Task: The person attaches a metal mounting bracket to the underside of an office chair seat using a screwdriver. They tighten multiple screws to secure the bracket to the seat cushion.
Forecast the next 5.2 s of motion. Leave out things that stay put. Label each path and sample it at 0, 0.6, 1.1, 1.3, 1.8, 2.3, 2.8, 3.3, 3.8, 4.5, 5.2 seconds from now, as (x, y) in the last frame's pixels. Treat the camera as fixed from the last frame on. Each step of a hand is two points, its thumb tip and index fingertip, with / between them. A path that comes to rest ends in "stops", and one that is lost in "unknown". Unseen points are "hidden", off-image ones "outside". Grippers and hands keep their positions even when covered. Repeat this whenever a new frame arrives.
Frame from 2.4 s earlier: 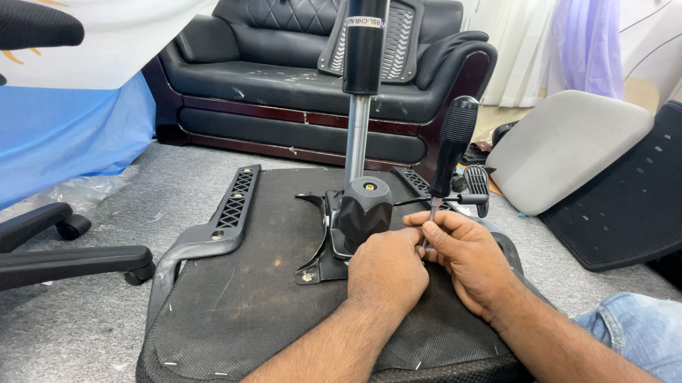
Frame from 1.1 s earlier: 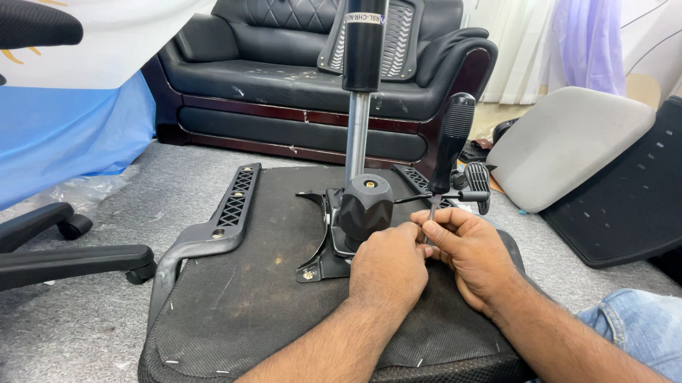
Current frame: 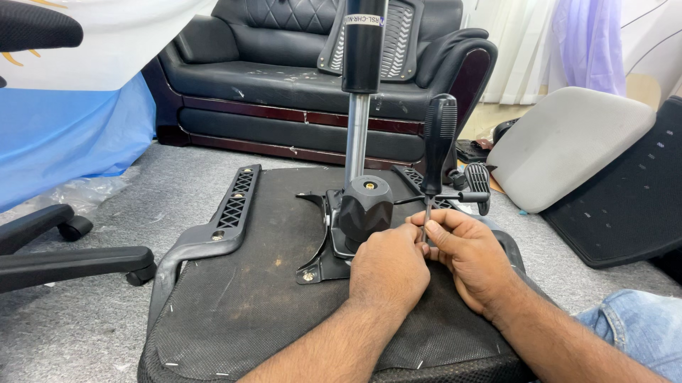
black-handled screwdriver: (433, 179) (437, 181) (438, 179) (439, 179) (441, 181) (437, 180) (440, 180) (431, 178) (432, 181) (446, 181) (441, 180)
right hand: (431, 221)/(415, 222) (424, 226)/(421, 224) (435, 216)/(415, 218) (432, 219)/(416, 221) (426, 223)/(423, 225) (430, 223)/(412, 223) (425, 226)/(421, 225) (432, 219)/(413, 221) (424, 224)/(417, 222) (435, 217)/(416, 221) (426, 223)/(428, 226)

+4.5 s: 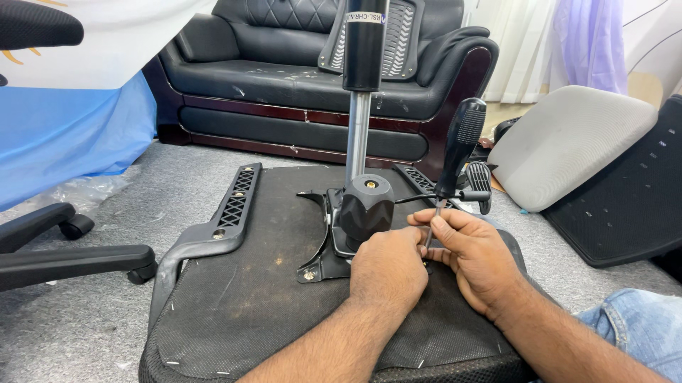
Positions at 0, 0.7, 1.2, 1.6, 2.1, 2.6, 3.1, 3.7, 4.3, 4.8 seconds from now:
right hand: (437, 217)/(417, 220) (427, 222)/(430, 226) (440, 214)/(415, 218) (426, 221)/(418, 224) (424, 221)/(427, 229) (431, 223)/(418, 222) (424, 225)/(424, 224) (430, 222)/(421, 221) (435, 217)/(417, 221) (428, 224)/(426, 227)

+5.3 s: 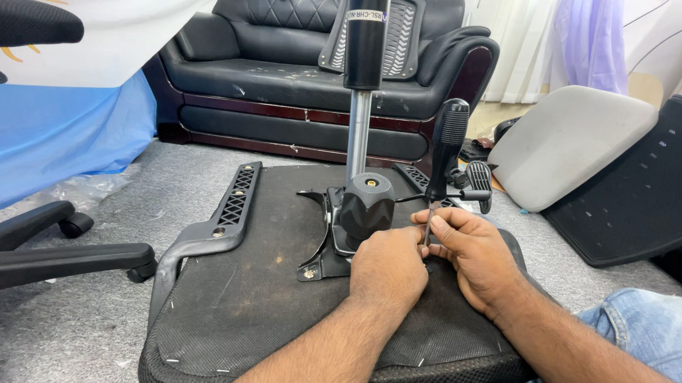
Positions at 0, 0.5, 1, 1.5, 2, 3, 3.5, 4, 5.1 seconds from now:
right hand: (436, 219)/(421, 220) (430, 223)/(427, 226) (429, 220)/(418, 221) (428, 222)/(420, 224) (428, 224)/(422, 222) (428, 226)/(434, 228) (432, 218)/(417, 220) (428, 223)/(428, 227) (436, 187)/(467, 87)

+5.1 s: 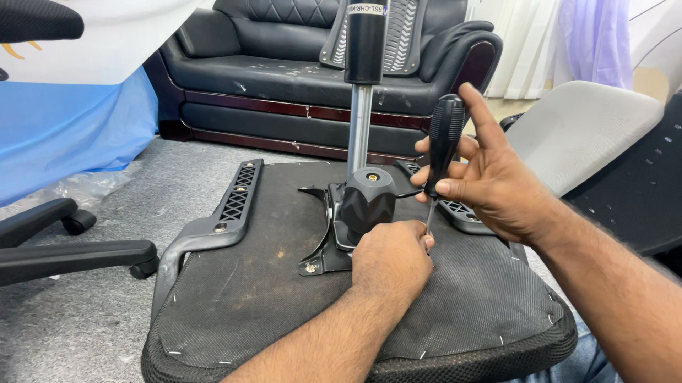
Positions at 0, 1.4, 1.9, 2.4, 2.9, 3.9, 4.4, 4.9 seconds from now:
black-handled screwdriver: (437, 178) (442, 178) (439, 178) (435, 178) (448, 187) (432, 180) stops
right hand: (439, 183)/(470, 83) (438, 164)/(456, 91) (438, 170)/(439, 84) (423, 169)/(441, 93) (478, 86)/(465, 106) (431, 72)/(421, 101) (442, 88)/(440, 122) (452, 74)/(436, 114)

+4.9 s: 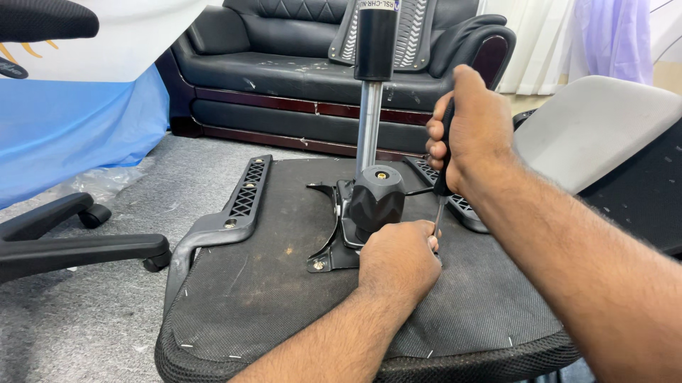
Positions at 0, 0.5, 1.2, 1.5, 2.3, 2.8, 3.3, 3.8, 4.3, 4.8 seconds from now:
black-handled screwdriver: (443, 179) (443, 180) (444, 180) (446, 182) (449, 182) (448, 184) (452, 185) (463, 182) (437, 178) (448, 194)
black office chair seat with armrests and gas lift: (354, 250) (354, 250) (354, 250) (354, 250) (354, 250) (354, 250) (354, 250) (354, 250) (369, 253) (366, 246)
left hand: (431, 238)/(430, 244) (430, 237)/(429, 244) (432, 240)/(433, 247) (430, 242)/(433, 248) (435, 240)/(433, 250) (434, 240)/(435, 248) (433, 242)/(433, 251) (438, 246)/(438, 237) (485, 341)/(471, 301) (417, 348)/(449, 307)
right hand: (463, 71)/(446, 112) (471, 47)/(435, 98) (435, 90)/(446, 117) (443, 94)/(446, 112) (469, 67)/(435, 99) (445, 103)/(451, 131) (438, 102)/(456, 124) (456, 92)/(472, 110) (435, 201)/(421, 171) (447, 215)/(443, 186)

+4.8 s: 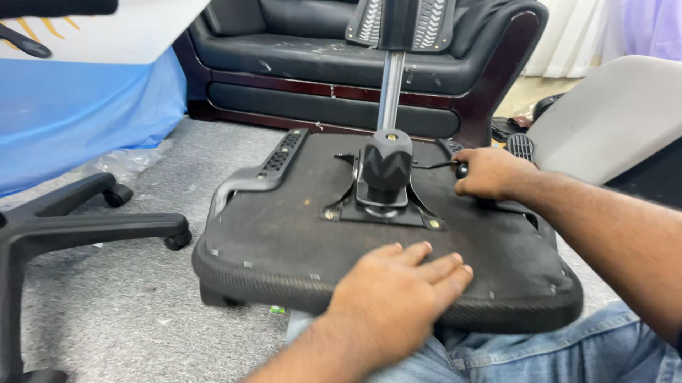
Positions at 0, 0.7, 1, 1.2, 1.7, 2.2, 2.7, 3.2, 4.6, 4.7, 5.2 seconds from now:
black-handled screwdriver: (462, 170) (475, 158) (502, 147) (498, 208) (493, 228) (488, 249) (432, 230) hidden (450, 194) (509, 244) (562, 277)
black office chair seat with armrests and gas lift: (378, 218) (382, 172) (366, 158) (378, 163) (381, 164) (375, 154) (365, 144) (369, 145) (404, 167) (404, 165) (387, 168)
left hand: (428, 312)/(462, 273) (352, 193)/(368, 178) (327, 177)/(342, 162) (350, 194)/(319, 146) (412, 232)/(385, 184) (356, 205)/(352, 178) (281, 186)/(290, 161) (397, 216)/(368, 195) (391, 166)/(356, 179) (394, 177)/(332, 179) (506, 267)/(428, 191)
right hand: (461, 191)/(457, 163) (473, 179)/(476, 141) (492, 170)/(500, 157) (489, 226)/(505, 226) (485, 242)/(503, 239) (430, 225)/(437, 226) (386, 218)/(382, 211) (475, 191)/(451, 146) (448, 223)/(447, 206) (456, 217)/(447, 199) (500, 241)/(493, 234)

